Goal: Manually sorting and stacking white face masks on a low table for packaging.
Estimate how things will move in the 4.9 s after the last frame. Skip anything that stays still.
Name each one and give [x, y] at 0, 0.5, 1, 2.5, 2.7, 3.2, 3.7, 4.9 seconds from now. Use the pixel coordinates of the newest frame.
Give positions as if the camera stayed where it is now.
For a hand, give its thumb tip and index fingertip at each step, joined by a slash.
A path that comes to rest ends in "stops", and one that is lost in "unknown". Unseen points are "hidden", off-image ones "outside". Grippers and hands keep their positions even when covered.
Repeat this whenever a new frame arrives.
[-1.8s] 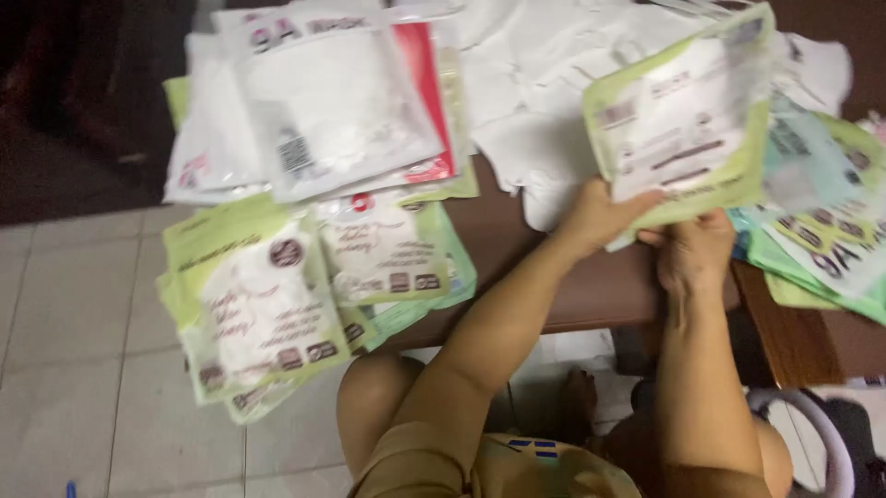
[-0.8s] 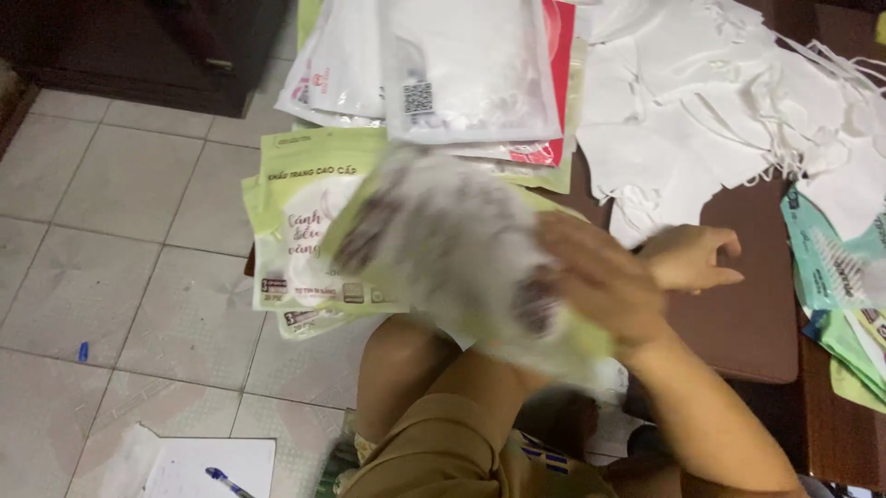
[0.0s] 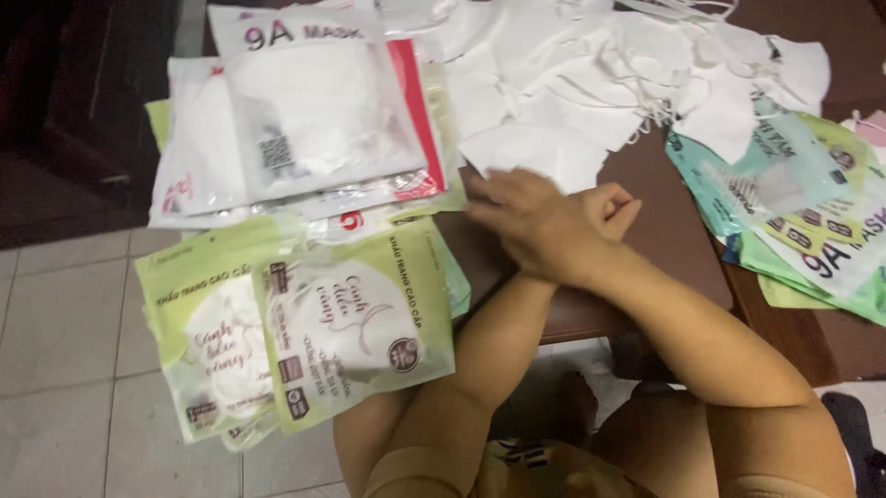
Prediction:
green mask package: [360, 325] [356, 327] [360, 293] [340, 297] stops
bunch of white masks: [561, 48] [561, 48] [561, 48] [561, 48] [527, 39] [529, 83] [581, 158] [581, 158]
left hand: [634, 206]/[628, 204] [629, 227]/[625, 224] [617, 215]/[613, 211] [656, 253]/[645, 248] [654, 271]/[642, 262] [648, 293]/[638, 285] [644, 284]/[633, 277] [481, 170]/[519, 183]
right hand: [498, 231]/[464, 208] [405, 391]/[360, 329] [362, 348]/[327, 312] [500, 104]/[512, 47] [520, 98]/[536, 28] [597, 104]/[565, 81] [687, 129]/[698, 87] [572, 193]/[569, 171]

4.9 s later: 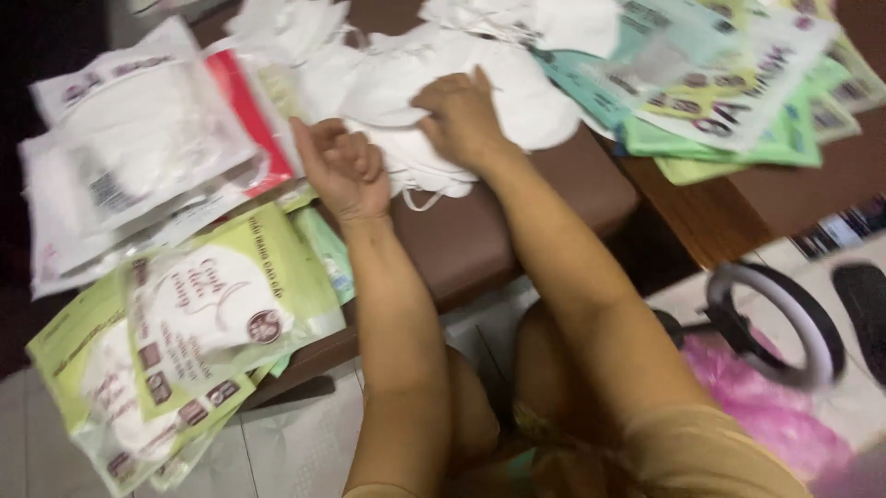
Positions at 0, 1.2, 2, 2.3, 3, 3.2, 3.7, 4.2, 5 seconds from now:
white mask stack: hidden hidden [367, 88] [332, 145] [296, 126] [283, 135] [347, 148] [330, 150] [342, 163]
white face mask: hidden hidden hidden hidden [386, 90] [390, 52] [358, 137] hidden hidden
white face mask: hidden hidden hidden hidden hidden hidden hidden [385, 81] [360, 167]
left hand: [296, 127]/[335, 126] [361, 121]/[368, 137] [331, 141]/[332, 147] [309, 135]/[299, 123] [292, 153]/[260, 134] [286, 164]/[215, 135] [298, 134]/[321, 130] [305, 165]/[306, 134] [315, 155]/[297, 136]
right hand: [425, 125]/[414, 106] [417, 117]/[412, 119] [420, 67]/[420, 56] [376, 108]/[375, 108] [399, 86]/[393, 74] [402, 54]/[407, 37] [383, 89]/[375, 95] [405, 116]/[402, 70] [371, 129]/[369, 125]

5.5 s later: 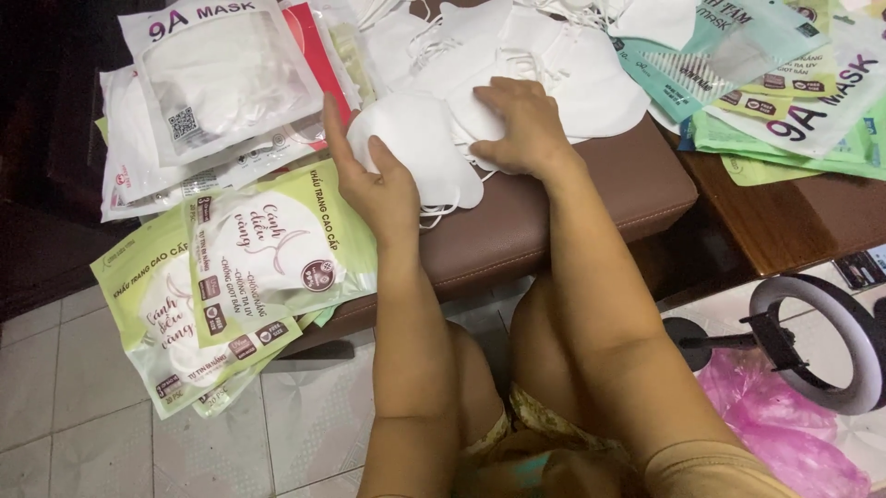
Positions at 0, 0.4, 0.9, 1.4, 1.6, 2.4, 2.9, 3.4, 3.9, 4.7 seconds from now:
white mask stack: [413, 148] [418, 149] [415, 153] [446, 163] [450, 160] [442, 159] [445, 160] [440, 147] [378, 122] [392, 133]
white face mask: [491, 111] [508, 49] [516, 105] [449, 153] [451, 150] hidden hidden hidden hidden hidden
white face mask: hidden hidden hidden hidden hidden [529, 103] [449, 150] hidden hidden hidden
left hand: [377, 151]/[331, 99] [378, 146]/[355, 98] [376, 145]/[377, 111] [385, 125]/[401, 117] [390, 128]/[401, 117] [385, 130]/[393, 118] [392, 131]/[400, 124] [428, 135]/[414, 116] [362, 144]/[291, 114] [373, 147]/[307, 112]
right hand: [479, 152]/[479, 92] [526, 69]/[523, 43] [544, 54]/[528, 42] [457, 118]/[464, 109] [464, 102]/[470, 105] [572, 31]/[541, 68] [482, 74]/[486, 106] [477, 74]/[488, 110] [494, 123]/[530, 71] [476, 145]/[466, 109]

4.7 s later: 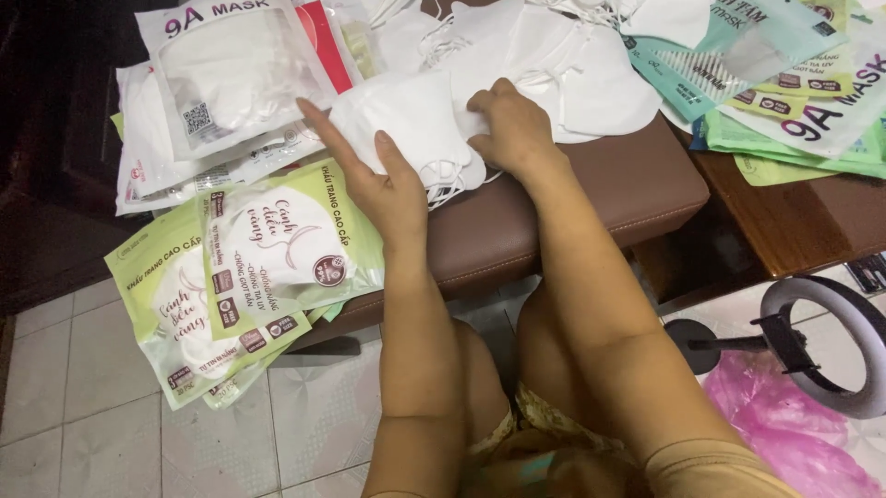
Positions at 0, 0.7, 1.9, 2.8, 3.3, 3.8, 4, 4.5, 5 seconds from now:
white mask stack: [401, 131] [425, 122] [434, 132] [445, 156] [462, 157] [446, 136] stops
white face mask: [505, 111] [474, 108] hidden hidden hidden hidden hidden hidden hidden
white face mask: hidden hidden [533, 170] [448, 156] hidden hidden hidden hidden hidden
white face mask: hidden hidden hidden [560, 86] [473, 152] hidden hidden hidden hidden
left hand: [382, 145]/[319, 109] [451, 135]/[416, 104] [413, 126]/[426, 117] [409, 134]/[430, 142] [448, 145]/[446, 140] [425, 134]/[421, 128] [425, 135]/[416, 126] [418, 130]/[416, 114] [416, 129]/[409, 117]
right hand: [484, 145]/[475, 109] [504, 76]/[508, 73] [562, 128]/[550, 110] [592, 2]/outside [496, 93]/[496, 85] [571, 135]/[566, 112] [571, 122]/[569, 115] [576, 127]/[571, 126] [576, 137]/[574, 109]

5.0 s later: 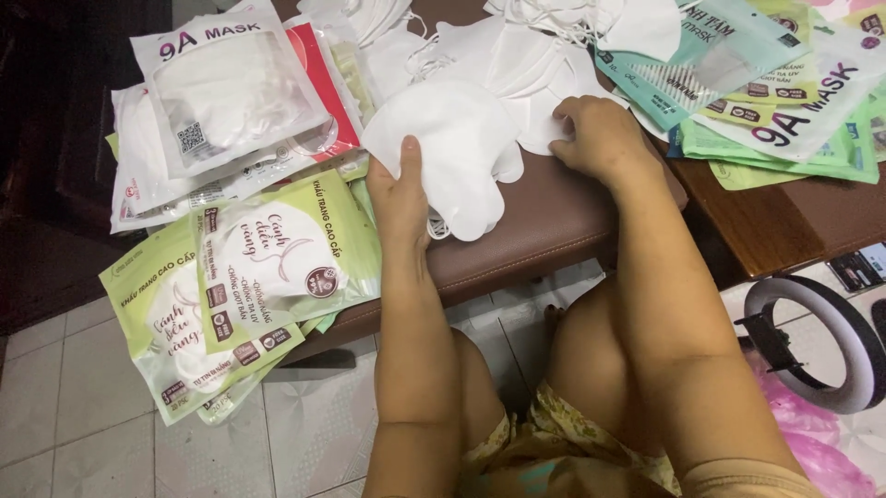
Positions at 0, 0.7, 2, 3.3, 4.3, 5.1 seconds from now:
white mask stack: [440, 148] [431, 145] [427, 144] [425, 160] [432, 164] [441, 171]
white face mask: [554, 108] [564, 124] [569, 145] [534, 119] [538, 118] [460, 143]
left hand: [409, 142]/[401, 130] [396, 137]/[383, 129] [396, 140]/[358, 126] [394, 155]/[390, 130] [401, 154]/[401, 133] [472, 168]/[451, 132]
right hand: [564, 148]/[562, 121] [534, 195]/[552, 149] [591, 191]/[588, 178] [532, 153]/[532, 119] [548, 129]/[539, 108] [496, 143]/[493, 115]

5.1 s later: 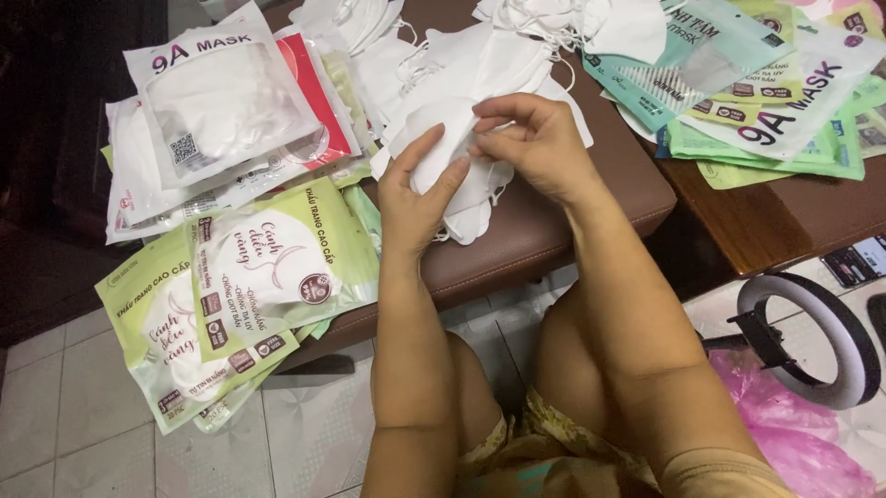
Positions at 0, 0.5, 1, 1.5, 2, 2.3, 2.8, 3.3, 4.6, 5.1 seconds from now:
white mask stack: [432, 173] [433, 180] [447, 173] [423, 162] [419, 162] [435, 166] [436, 175] [462, 167] [397, 154] [397, 154]
white face mask: [450, 145] [493, 156] [457, 164] hidden hidden hidden hidden hidden hidden hidden
white face mask: hidden hidden hidden [543, 120] [531, 128] [507, 137] [491, 166] [465, 151] hidden hidden
left hand: [462, 169]/[440, 134] [416, 147]/[424, 134] [432, 159]/[419, 141] [393, 159]/[391, 134] [393, 161]/[393, 138] [424, 157]/[422, 134] [497, 194]/[467, 138] [439, 158]/[442, 148] [354, 155]/[344, 139] [357, 156]/[346, 140]
right hand: [485, 143]/[481, 116] [523, 97]/[526, 94] [511, 113]/[511, 103] [523, 156]/[520, 118] [549, 113]/[549, 61] [536, 112]/[521, 92] [506, 119]/[516, 131] [526, 101]/[529, 92] [484, 147]/[486, 139] [480, 139]/[487, 123]

